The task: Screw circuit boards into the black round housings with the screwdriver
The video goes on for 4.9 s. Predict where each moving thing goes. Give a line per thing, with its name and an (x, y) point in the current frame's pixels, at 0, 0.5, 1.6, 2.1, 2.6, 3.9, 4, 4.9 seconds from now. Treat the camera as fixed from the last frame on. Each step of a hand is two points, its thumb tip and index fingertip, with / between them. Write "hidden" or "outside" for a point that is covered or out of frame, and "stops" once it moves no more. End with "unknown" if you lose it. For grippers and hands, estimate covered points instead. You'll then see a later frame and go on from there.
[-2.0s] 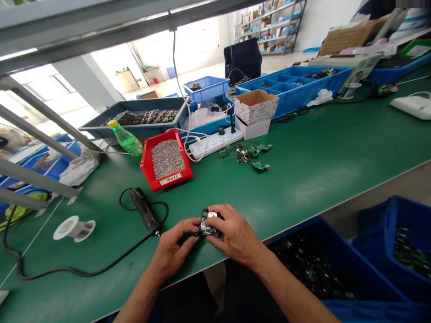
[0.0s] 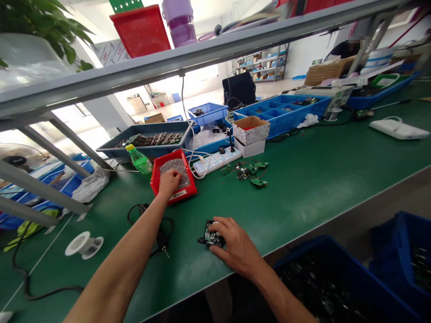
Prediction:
left hand: (181, 175)/(181, 177) (184, 185)/(181, 187) (207, 230)/(206, 232) (211, 234)/(206, 234) (186, 177)/(185, 176) (206, 233)/(208, 235) (206, 233)/(208, 235) (185, 177)/(185, 178)
right hand: (215, 247)/(210, 233) (214, 247)/(210, 232) (214, 247)/(210, 226) (214, 247)/(210, 226) (215, 247)/(211, 223) stops

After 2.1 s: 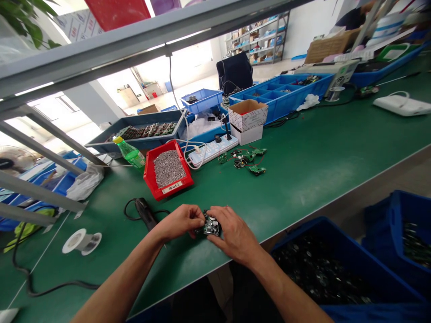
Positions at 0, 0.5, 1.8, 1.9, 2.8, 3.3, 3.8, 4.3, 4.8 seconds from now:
left hand: (207, 224)/(203, 224) (181, 168)/(180, 167) (203, 223)/(204, 225) (203, 223)/(205, 225) (179, 168)/(180, 169) (196, 189)/(194, 189) (207, 221)/(208, 222) (209, 221)/(207, 217) (178, 171)/(177, 172)

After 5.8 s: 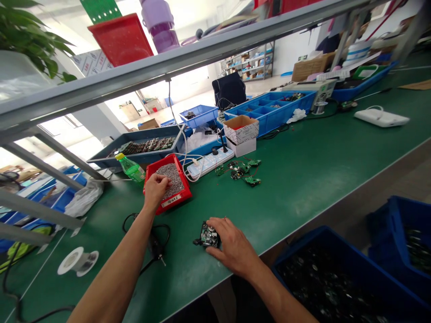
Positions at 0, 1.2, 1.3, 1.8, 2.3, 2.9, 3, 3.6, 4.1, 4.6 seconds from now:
black electric screwdriver: (156, 246) (156, 246) (156, 246) (156, 246) (144, 235) (162, 202) (166, 204) (164, 205) (168, 206) (168, 208)
left hand: (169, 179)/(169, 179) (208, 232)/(207, 235) (209, 232)/(206, 233) (181, 222)/(181, 219) (148, 224)/(148, 221) (168, 220)/(180, 199) (165, 222)/(184, 202) (165, 223)/(183, 205) (171, 224)/(187, 206) (175, 224)/(189, 209)

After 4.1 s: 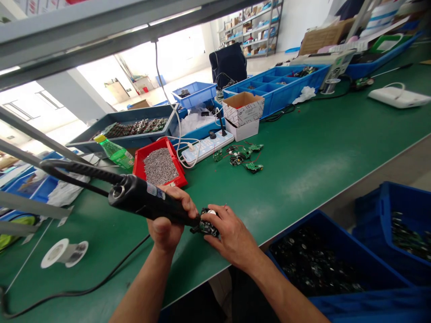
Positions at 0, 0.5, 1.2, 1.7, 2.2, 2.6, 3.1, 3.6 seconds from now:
black electric screwdriver: hidden (151, 195) hidden (155, 196) (150, 199) (169, 197) (188, 189) (170, 190)
left hand: (156, 226)/(180, 198) (162, 225)/(182, 201) (148, 225)/(177, 198) (165, 224)/(185, 200) (151, 221)/(180, 197) (161, 221)/(187, 197) (184, 214)/(198, 196) (165, 212)/(187, 191)
right hand: (209, 236)/(202, 219) (208, 234)/(200, 214) (208, 234)/(203, 209) stops

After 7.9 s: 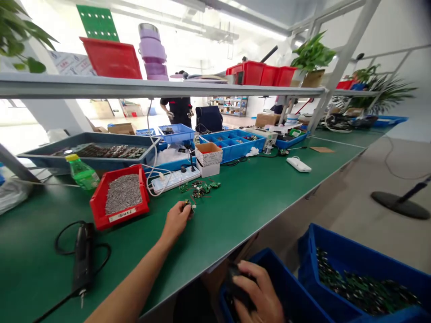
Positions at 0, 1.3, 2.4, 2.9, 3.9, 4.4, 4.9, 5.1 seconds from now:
green circuit board with wires: (189, 207) (140, 287) (137, 301) (137, 250) (152, 253) (154, 251) (149, 262) (147, 264)
black round housing: hidden (156, 246) (156, 246) (154, 248) (156, 254) (158, 252) (151, 260) (150, 261)
left hand: (192, 207)/(193, 208) (126, 306)/(132, 275) (112, 317)/(125, 314) (125, 265)/(129, 260) (147, 263)/(152, 259) (149, 262)/(155, 258) (137, 274)/(146, 266) (134, 278)/(144, 266)

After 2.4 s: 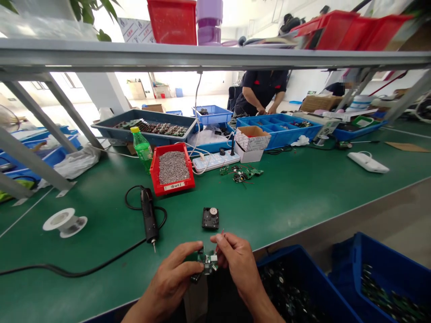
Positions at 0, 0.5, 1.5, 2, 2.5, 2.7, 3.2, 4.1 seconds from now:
green circuit board with wires: (207, 262) (200, 219) (209, 225) (211, 224) (208, 231) (207, 233) (203, 232) (203, 232)
black round housing: (211, 218) (209, 221) (213, 226) (214, 225) (210, 231) stops
left hand: (188, 268)/(201, 270) (192, 229)/(194, 226) (206, 232)/(210, 229) (208, 232)/(212, 229) (198, 239)/(206, 235) (198, 242)/(205, 234) (183, 174)/(181, 170) (177, 163)/(176, 164)
right hand: (220, 232)/(212, 240) (206, 227)/(214, 209) (212, 237)/(218, 206) (214, 237)/(217, 206) (206, 242)/(207, 220) (209, 241)/(203, 231) stops

